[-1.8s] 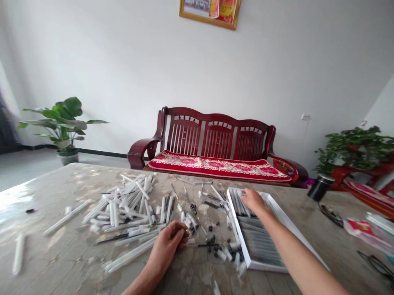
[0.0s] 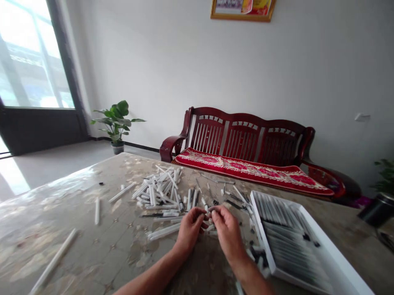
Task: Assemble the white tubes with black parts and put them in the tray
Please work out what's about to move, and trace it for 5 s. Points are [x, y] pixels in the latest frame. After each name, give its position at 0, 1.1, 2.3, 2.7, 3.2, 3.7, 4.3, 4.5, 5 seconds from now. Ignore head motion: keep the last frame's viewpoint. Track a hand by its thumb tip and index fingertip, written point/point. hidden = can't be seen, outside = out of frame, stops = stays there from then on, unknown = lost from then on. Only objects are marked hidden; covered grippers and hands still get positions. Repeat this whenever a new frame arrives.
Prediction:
white tube (first pen barrel): [54, 261] [37, 280] hidden hidden [197, 210] [196, 212] stops
left hand: [207, 213]/[206, 215] [113, 212]/[101, 207] [198, 210]/[191, 201] [186, 218]/[189, 209] [194, 218]/[203, 209] [201, 211]/[202, 213] [203, 208]/[200, 213] [203, 207]/[199, 212] [204, 211]/[201, 216]
right hand: [214, 210]/[209, 211] [202, 228]/[196, 225] [218, 219]/[215, 214] [200, 238]/[200, 231] [212, 227]/[207, 222] [236, 240]/[231, 239] [239, 240]/[226, 231] [239, 236]/[227, 229] [235, 213]/[235, 214]

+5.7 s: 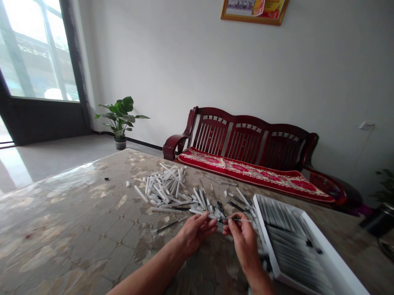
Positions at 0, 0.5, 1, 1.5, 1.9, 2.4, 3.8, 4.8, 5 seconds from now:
small black pen tip: hidden hidden [236, 238] [225, 220] [224, 219] [222, 220] [224, 224] hidden hidden
left hand: [209, 213]/[207, 217] [203, 208]/[203, 209] [206, 212]/[206, 213] [210, 216]/[209, 216] [211, 218]/[209, 217] [212, 218]/[210, 218] [218, 221]/[213, 221] stops
right hand: [228, 218]/[228, 220] [245, 261]/[237, 253] [239, 244]/[234, 243] [225, 219]/[225, 219] [225, 220]/[224, 219] [225, 223]/[223, 222] [225, 222]/[223, 235] stops

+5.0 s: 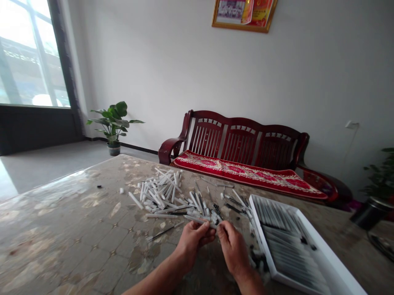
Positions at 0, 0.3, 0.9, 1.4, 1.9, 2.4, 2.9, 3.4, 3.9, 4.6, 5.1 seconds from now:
white tube (first pen barrel): [201, 221] [201, 222] [204, 221] [226, 253] [237, 229] [230, 228] [223, 228] [208, 222] [209, 224] [247, 217] [289, 236]
left hand: [213, 223]/[210, 225] [213, 223]/[210, 226] [215, 226]/[211, 224] [219, 231]/[226, 246] [212, 219]/[211, 225] [199, 212]/[197, 215] [203, 214]/[201, 217] [208, 220]/[204, 220] [211, 223]/[207, 224] [217, 230]/[213, 227] [216, 231]/[213, 231]
right hand: [219, 226]/[218, 237] [219, 224]/[218, 237] [222, 221]/[221, 239] [231, 218]/[229, 231] [237, 222]/[232, 218] [241, 231]/[230, 229] [228, 233]/[223, 230] [220, 229]/[214, 225] [215, 232]/[212, 234] [245, 218]/[240, 216] [299, 240]/[296, 241]

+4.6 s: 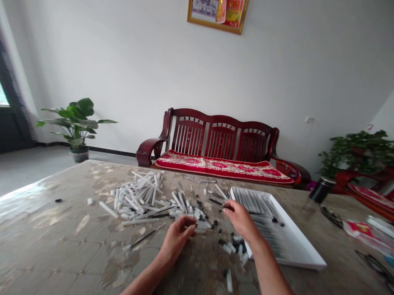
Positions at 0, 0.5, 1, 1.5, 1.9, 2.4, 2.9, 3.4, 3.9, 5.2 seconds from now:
white tube (first pen barrel): [227, 208] [264, 219] hidden hidden hidden hidden hidden hidden hidden hidden
white tube (second pen barrel): hidden hidden hidden hidden [197, 225] [198, 224] [179, 216] [181, 218] [182, 218] [166, 213]
thin black pen refill: hidden hidden hidden hidden hidden hidden hidden [210, 230] [212, 240] [193, 226]
left hand: [198, 225]/[195, 223] [198, 227]/[196, 227] [198, 227]/[195, 228] [188, 218]/[188, 218] [191, 223]/[191, 222] [193, 223]/[194, 226] [185, 211]/[187, 218] [186, 212]/[187, 218] [189, 214]/[186, 215] [165, 211]/[166, 209]
right hand: [225, 210]/[221, 209] [271, 221]/[269, 222] [248, 222]/[247, 212] [244, 215]/[239, 207] [206, 230]/[204, 228] [206, 230]/[205, 228] [205, 288]/[202, 286] [216, 230]/[207, 231] [215, 220]/[212, 219] [205, 238]/[203, 239]

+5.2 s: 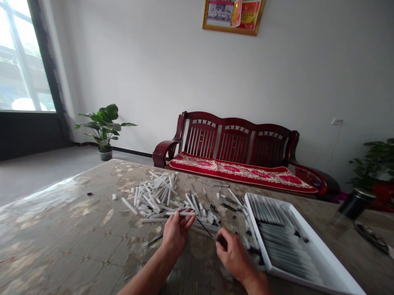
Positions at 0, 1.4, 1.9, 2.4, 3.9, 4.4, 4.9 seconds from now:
white tube (second pen barrel): [181, 214] [206, 229] [203, 223] [199, 220] [203, 223] stops
small black pen tip: hidden hidden hidden [240, 226] [222, 227] stops
left hand: [180, 212]/[181, 210] [207, 221]/[206, 224] [197, 217]/[197, 218] [196, 217]/[196, 218] [204, 221]/[200, 221] [206, 221]/[201, 221] [207, 222]/[201, 222]
right hand: [219, 244]/[217, 245] [212, 243]/[218, 238] [248, 230]/[240, 224] [246, 228]/[235, 221] [220, 230]/[220, 229] [221, 230]/[221, 229] [221, 232]/[216, 224]

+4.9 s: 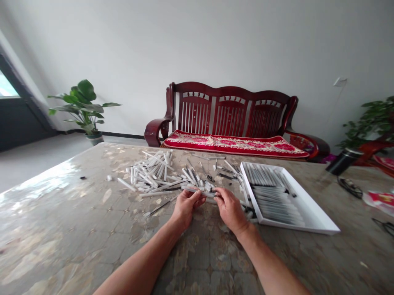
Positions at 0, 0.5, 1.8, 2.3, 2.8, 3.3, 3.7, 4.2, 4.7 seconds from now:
white tube (second pen barrel): [201, 192] [201, 193] [199, 192] [202, 193] [218, 189] [257, 185] hidden hidden hidden
left hand: [203, 190]/[198, 191] [204, 192]/[199, 194] [203, 192]/[200, 194] [208, 196]/[203, 196] [205, 193]/[200, 190] [198, 191]/[197, 190] [187, 184]/[186, 184] [168, 183]/[167, 180] [170, 183]/[170, 180]
right hand: [217, 197]/[212, 191] [216, 195]/[212, 188] [213, 196]/[209, 190] [216, 192]/[210, 192] [224, 191]/[221, 192] [260, 179]/[260, 182] [243, 172]/[240, 174] [185, 181]/[182, 179] [183, 183]/[181, 182]

